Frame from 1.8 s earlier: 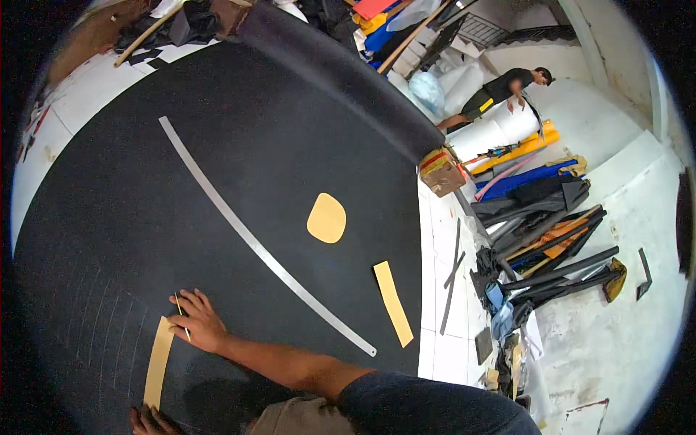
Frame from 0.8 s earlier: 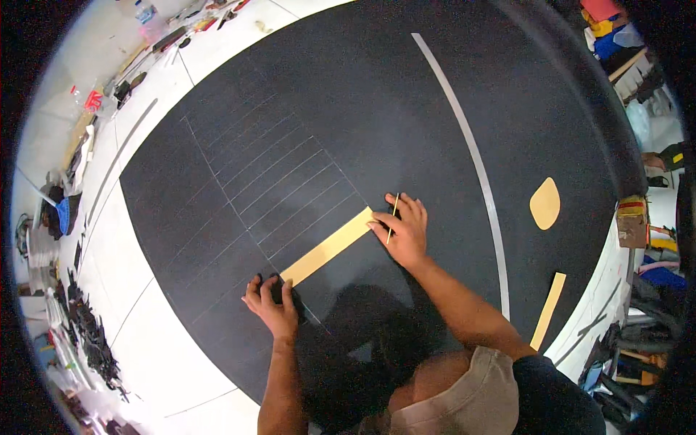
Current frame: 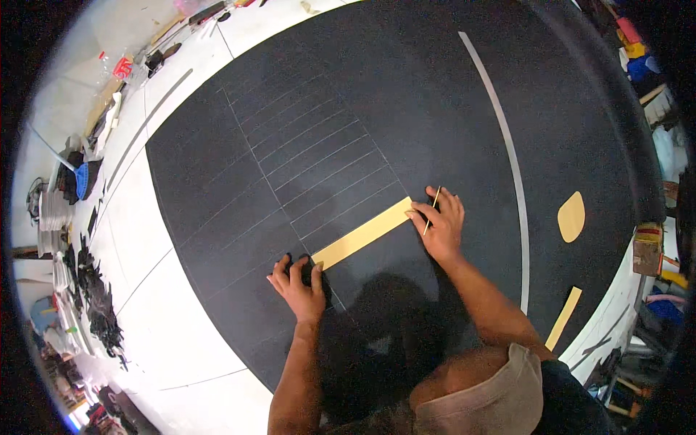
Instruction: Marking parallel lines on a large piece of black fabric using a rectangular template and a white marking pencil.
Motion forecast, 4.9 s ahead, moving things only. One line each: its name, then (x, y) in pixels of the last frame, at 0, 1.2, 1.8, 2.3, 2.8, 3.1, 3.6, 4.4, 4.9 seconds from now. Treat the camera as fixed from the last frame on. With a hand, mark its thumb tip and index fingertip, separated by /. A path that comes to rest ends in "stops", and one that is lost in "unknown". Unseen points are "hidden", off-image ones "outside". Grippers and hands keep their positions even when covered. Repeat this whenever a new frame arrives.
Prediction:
tan rectangular cardboard template: (362, 234) (364, 234) (369, 232) (369, 232) (365, 234) (367, 233) (366, 233) (368, 223) (354, 251)
thin yellowish marking pencil: (432, 210) (432, 210) (364, 249) (339, 264) (369, 247) (435, 206) (433, 212) (426, 225) (395, 288)
left hand: (317, 267)/(304, 260) (319, 258)/(338, 240) (326, 259)/(348, 241) (330, 260)/(350, 237) (325, 263)/(344, 241) (323, 263)/(345, 239) (319, 260)/(343, 240) (333, 268)/(342, 243) (383, 303)/(366, 284)
right hand: (412, 213)/(417, 204) (412, 214)/(418, 205) (361, 254)/(357, 245) (335, 270)/(334, 263) (366, 253)/(365, 246) (429, 209)/(431, 204) (425, 214)/(429, 208) (421, 224)/(417, 219) (387, 295)/(385, 288)

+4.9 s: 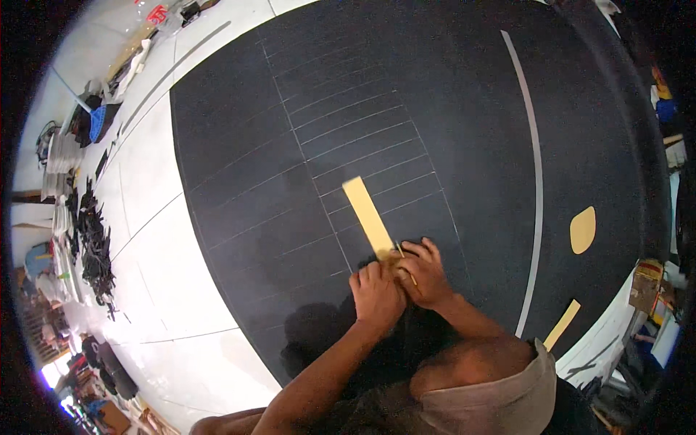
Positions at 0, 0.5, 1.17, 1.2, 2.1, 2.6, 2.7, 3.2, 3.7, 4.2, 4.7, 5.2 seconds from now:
tan rectangular cardboard template: (371, 221) (384, 243) (389, 221) (390, 221) (395, 219) stops
thin yellowish marking pencil: (407, 264) (426, 253) (430, 235) (430, 235) (438, 230) (438, 230) (438, 230) (437, 230) (434, 230) (438, 234) (373, 249) (369, 253)
left hand: (392, 278)/(377, 256) (399, 271)/(380, 241) (396, 265)/(377, 233) (395, 266)/(376, 233) (400, 265)/(376, 235) (399, 266)/(376, 235) (400, 266)/(376, 235) (399, 268)/(374, 235) (395, 267)/(371, 235) (387, 241)/(378, 230) (379, 227)/(373, 222) (380, 218)/(370, 226)
right hand: (398, 270)/(397, 263) (414, 262)/(417, 255) (420, 240)/(424, 232) (419, 240)/(424, 232) (426, 236)/(430, 228) (427, 236)/(430, 230) (426, 236)/(430, 230) (426, 238)/(429, 231) (423, 239)/(427, 229) (429, 236)/(431, 219) (361, 255)/(360, 248) (358, 257)/(357, 249)

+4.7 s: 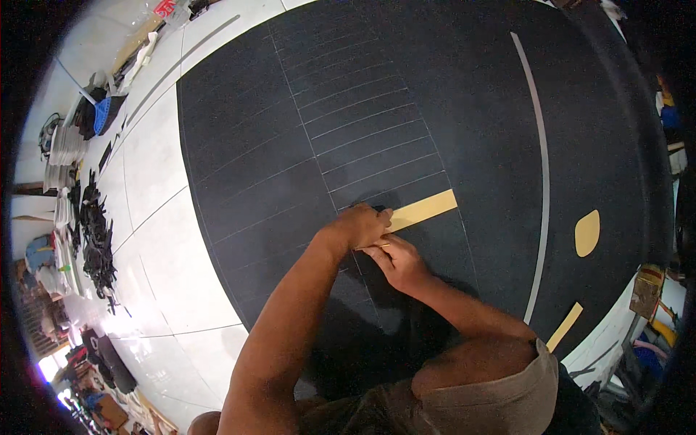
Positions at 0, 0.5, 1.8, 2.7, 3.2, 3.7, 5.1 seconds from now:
tan rectangular cardboard template: (405, 215) (405, 217) (403, 216) (380, 220) (420, 252) (411, 235) (412, 234)
thin yellowish marking pencil: (382, 246) (377, 250) (428, 225) (410, 247) hidden hidden hidden
left hand: (387, 224)/(380, 219) (389, 215)/(377, 223) (389, 212)/(377, 218) (409, 276)/(403, 254) (412, 296)/(400, 264) (398, 283)/(385, 250) (401, 279)/(387, 247)
right hand: (369, 252)/(368, 244) (366, 254)/(365, 245) (426, 231)/(421, 222) (399, 247)/(403, 226) (437, 259)/(434, 246) (446, 248)/(454, 229) (451, 246)/(459, 227)

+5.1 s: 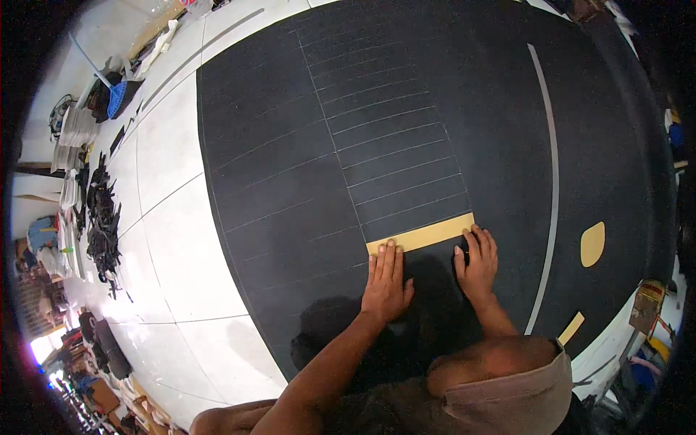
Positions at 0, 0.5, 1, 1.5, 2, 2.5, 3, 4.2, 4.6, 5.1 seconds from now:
thin yellowish marking pencil: hidden hidden hidden hidden hidden hidden hidden (422, 255) (483, 230) (483, 231)
left hand: (409, 280)/(397, 247) (406, 281)/(396, 247) (406, 282)/(395, 249) (410, 280)/(398, 249) (410, 281)/(398, 249) (413, 278)/(402, 244) (420, 260)/(412, 240) (418, 231)/(406, 237) stops
right hand: (459, 249)/(468, 231) (455, 251)/(463, 231) (454, 251)/(462, 230) (458, 249)/(465, 229) (458, 250)/(464, 229) (459, 249)/(466, 229) (464, 246)/(470, 230) (408, 260)/(409, 252) (478, 231)/(479, 228) (479, 232)/(480, 226)

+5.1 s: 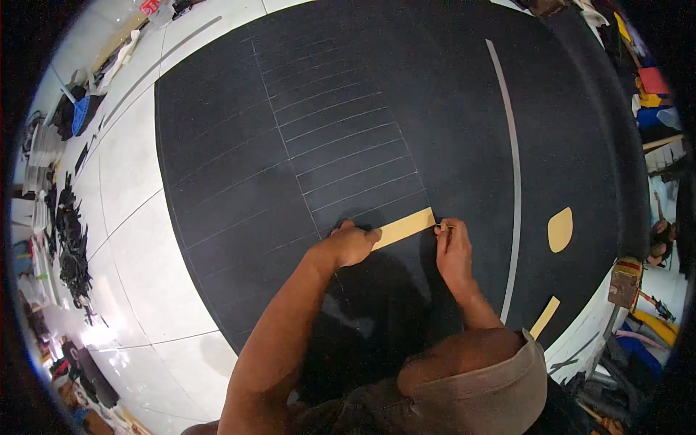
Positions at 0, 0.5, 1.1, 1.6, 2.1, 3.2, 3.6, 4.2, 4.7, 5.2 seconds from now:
tan rectangular cardboard template: (385, 235) (379, 235) (388, 261) (391, 270) (395, 267) (391, 249) (384, 249) stops
thin yellowish marking pencil: (446, 226) (364, 267) (480, 252) (484, 256) (487, 253) (480, 244) (447, 244) (439, 247) (442, 247) (445, 244)
left hand: (379, 232)/(370, 238) (369, 231)/(363, 237) (379, 292)/(376, 265) (394, 303)/(378, 275) (408, 293)/(384, 270) (412, 277)/(382, 252) (400, 279)/(375, 256) unknown
right hand: (442, 228)/(443, 222) (356, 272)/(351, 264) (470, 260)/(471, 251) (470, 266)/(472, 256) (474, 262)/(476, 251) (464, 256)/(465, 245) (437, 250)/(432, 240) (431, 253)/(428, 241) (433, 254)/(430, 243) (438, 250)/(434, 239)

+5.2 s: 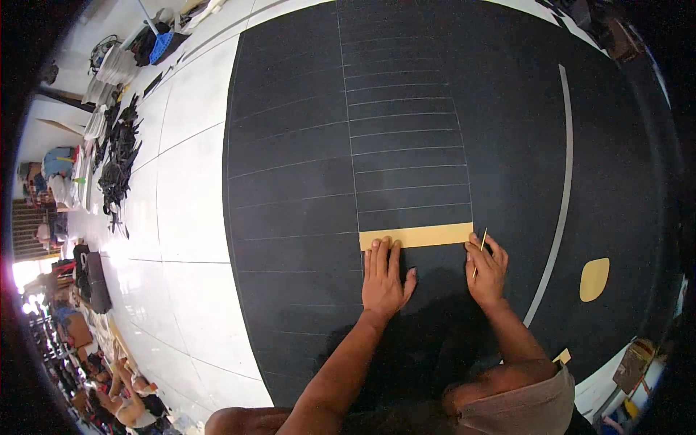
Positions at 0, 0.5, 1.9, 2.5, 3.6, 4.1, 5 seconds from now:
tan rectangular cardboard template: (418, 236) (417, 236) (417, 234) (419, 234) (420, 234) (412, 234) (415, 254)
thin yellowish marking pencil: (480, 252) (478, 253) (463, 263) (393, 252) (485, 244) (404, 259) (464, 269)
left hand: (411, 269)/(395, 242) (411, 270)/(394, 243) (413, 245)/(400, 232) (416, 223)/(397, 235) (414, 221)/(402, 237) (402, 223)/(389, 230) (411, 293)/(399, 262)
right hand: (470, 256)/(469, 245) (470, 257)/(468, 245) (457, 262)/(453, 250) (375, 257)/(379, 252) (482, 244)/(483, 240) (401, 261)/(394, 251) (453, 281)/(453, 265)

